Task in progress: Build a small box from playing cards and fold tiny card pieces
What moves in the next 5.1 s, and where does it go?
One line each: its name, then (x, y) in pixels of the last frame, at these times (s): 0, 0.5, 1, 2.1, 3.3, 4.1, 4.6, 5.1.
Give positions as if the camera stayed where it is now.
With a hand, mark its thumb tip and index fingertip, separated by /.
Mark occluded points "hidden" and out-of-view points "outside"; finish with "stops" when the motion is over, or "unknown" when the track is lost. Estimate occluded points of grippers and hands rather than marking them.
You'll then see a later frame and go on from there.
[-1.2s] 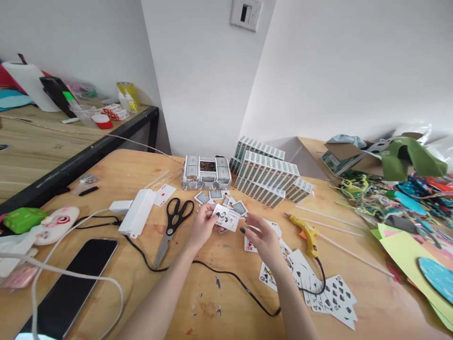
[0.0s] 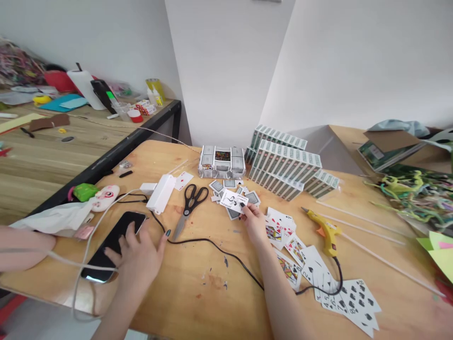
black-and-white joker playing card: (234, 201) (235, 201) (237, 204) (235, 204) (234, 204) (235, 208) (235, 207) (254, 210)
queen of hearts playing card: hidden hidden hidden (286, 222) (244, 210) (244, 215) stops
left hand: (164, 235)/(147, 223) (201, 231)/(197, 211) (234, 204)/(234, 201) (234, 206)/(232, 195) (236, 208)/(239, 209) (239, 209)/(233, 217) (238, 207)/(238, 210) (238, 206)/(236, 212)
right hand: (243, 206)/(241, 206) (244, 207)/(243, 203) (244, 206)/(247, 200) (286, 221)/(284, 224) (245, 215)/(244, 219) (249, 214)/(249, 219) stops

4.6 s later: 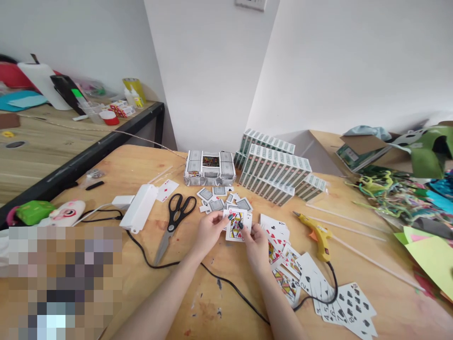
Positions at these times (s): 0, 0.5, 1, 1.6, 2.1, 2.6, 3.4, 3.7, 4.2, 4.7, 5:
black-and-white joker playing card: (226, 218) (247, 220) (248, 219) (248, 219) (248, 220) (248, 220) (247, 220) (249, 222) (247, 223) stops
left hand: (230, 218)/(230, 220) (230, 217)/(228, 224) (229, 217)/(229, 212) (230, 218)/(230, 221) (230, 218)/(229, 224) (230, 218)/(229, 224) (228, 218)/(223, 228) (227, 216)/(227, 224) (227, 222)/(230, 223) (234, 225)/(236, 224) (235, 225)/(235, 225)
right hand: (242, 225)/(241, 225) (243, 225)/(242, 228) (244, 224)/(241, 226) (244, 225)/(242, 229) (244, 226)/(243, 231) (244, 226)/(243, 231) (243, 227)/(238, 227) (244, 226)/(238, 227) (243, 227)/(239, 231) (241, 228)/(240, 235) (241, 228)/(242, 238)

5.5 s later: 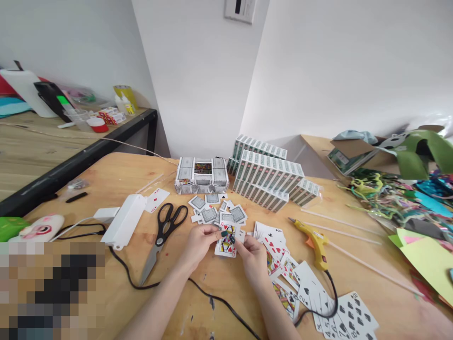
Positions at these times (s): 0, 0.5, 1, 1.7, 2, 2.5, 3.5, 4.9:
queen of hearts playing card: (227, 240) (225, 242) (225, 242) (223, 245) (225, 240) (228, 237) (230, 235) (239, 243)
left hand: (225, 233)/(221, 238) (220, 229)/(216, 242) (219, 229)/(212, 246) (217, 227)/(210, 246) (216, 223)/(213, 243) (223, 232)/(218, 240) (224, 235)/(220, 248) (234, 245)/(229, 257)
right hand: (235, 239)/(237, 250) (230, 241)/(237, 255) (230, 242)/(236, 255) (228, 245)/(232, 257) (232, 242)/(233, 251) (236, 238)/(236, 247) (239, 237)/(234, 232) (250, 233)/(245, 232)

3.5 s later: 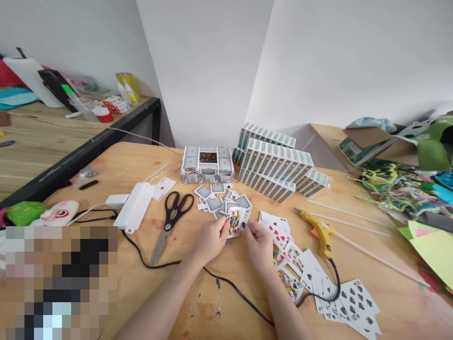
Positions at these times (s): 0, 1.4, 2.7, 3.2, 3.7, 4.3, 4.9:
queen of hearts playing card: (234, 222) (244, 230) (240, 230) (238, 229) (237, 229) (224, 237) (222, 237)
left hand: (229, 223)/(225, 234) (238, 232)/(233, 243) (238, 229)/(232, 242) (234, 228)/(227, 241) (230, 225)/(234, 225) (239, 231)/(240, 229) (236, 230)/(238, 229)
right hand: (243, 225)/(238, 219) (254, 221)/(249, 220) (249, 224)/(243, 238) (243, 227)/(242, 239) (242, 227)/(239, 238) (232, 234)/(226, 243) (229, 236)/(226, 247)

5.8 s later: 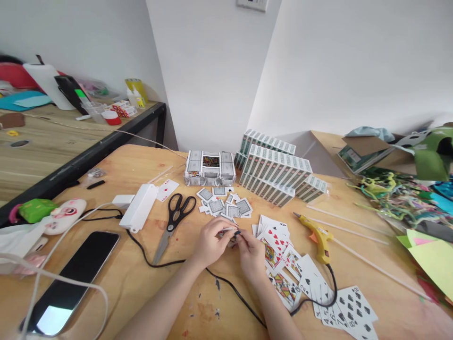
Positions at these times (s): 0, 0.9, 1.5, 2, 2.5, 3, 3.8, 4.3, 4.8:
queen of hearts playing card: (231, 236) (232, 236) (233, 238) (232, 233) (239, 231) (239, 231) (233, 229) (236, 230) (225, 218)
left hand: (233, 230)/(236, 232) (230, 231)/(234, 236) (231, 232)/(234, 236) (227, 228)/(229, 230) (233, 232)/(239, 229) (232, 236)/(240, 229) (231, 230)/(232, 230) (224, 235)/(240, 225) (217, 218)/(220, 210)
right hand: (238, 236)/(230, 237) (236, 236)/(230, 234) (238, 240)/(230, 239) (239, 236)/(235, 230) (247, 230)/(244, 231) (246, 227)/(246, 230) (238, 232)/(234, 228) (242, 229)/(238, 224) (247, 227)/(243, 223)

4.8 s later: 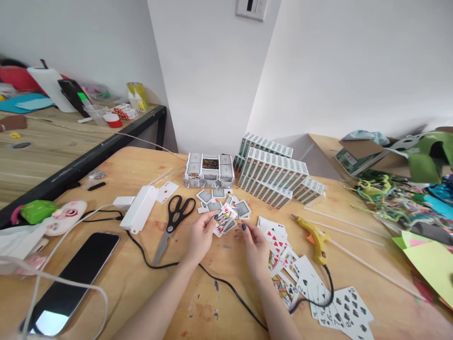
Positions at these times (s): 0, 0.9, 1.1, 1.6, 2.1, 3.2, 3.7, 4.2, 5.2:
queen of hearts playing card: (224, 219) (231, 233) (231, 234) (232, 234) (231, 233) (233, 233) (234, 233) (234, 234) (224, 228)
left hand: (216, 220)/(219, 212) (224, 224)/(226, 220) (225, 225)/(226, 214) (225, 225)/(227, 215) (225, 225)/(228, 215) (226, 225)/(228, 216) (229, 223)/(230, 216) (230, 224)/(230, 218) (217, 220)/(218, 215)
right hand: (245, 228)/(242, 225) (240, 231)/(235, 223) (241, 231)/(236, 222) (241, 231)/(243, 217) (241, 232)/(242, 218) (243, 231)/(244, 216) (245, 230)/(246, 218) (244, 230)/(240, 224) (232, 222)/(231, 215)

